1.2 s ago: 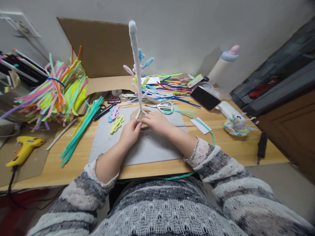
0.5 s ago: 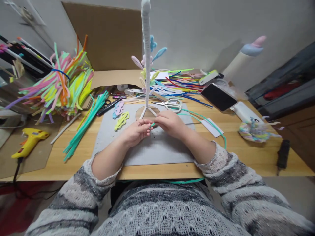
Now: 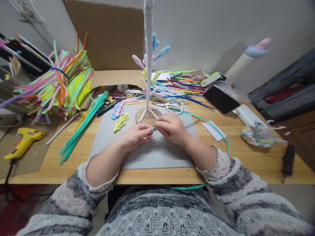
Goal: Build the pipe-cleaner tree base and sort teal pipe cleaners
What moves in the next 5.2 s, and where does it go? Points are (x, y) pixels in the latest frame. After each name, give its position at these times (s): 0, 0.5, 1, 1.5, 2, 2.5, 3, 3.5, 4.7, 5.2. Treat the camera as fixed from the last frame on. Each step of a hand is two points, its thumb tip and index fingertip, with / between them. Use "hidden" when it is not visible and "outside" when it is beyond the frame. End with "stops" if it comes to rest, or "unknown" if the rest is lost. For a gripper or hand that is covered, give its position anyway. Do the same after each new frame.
teal pipe cleaner: (177, 117) (179, 119) (186, 125) (187, 125) (186, 124) (185, 126) (188, 130) (190, 130) (187, 134) (183, 122)
left hand: (154, 129)/(151, 133) (155, 131)/(151, 135) (155, 131)/(153, 128) (154, 131)/(155, 130) (154, 132)/(155, 131) (152, 133)/(156, 131) (151, 135)/(154, 132) (152, 133)/(155, 130) stops
right hand: (157, 127)/(154, 128) (156, 130)/(153, 129) (155, 130)/(154, 131) (155, 130)/(155, 132) (155, 131)/(156, 134) (156, 133)/(155, 135) (156, 136)/(152, 136) (157, 132)/(153, 130) (156, 132)/(152, 133) (154, 129)/(152, 129)

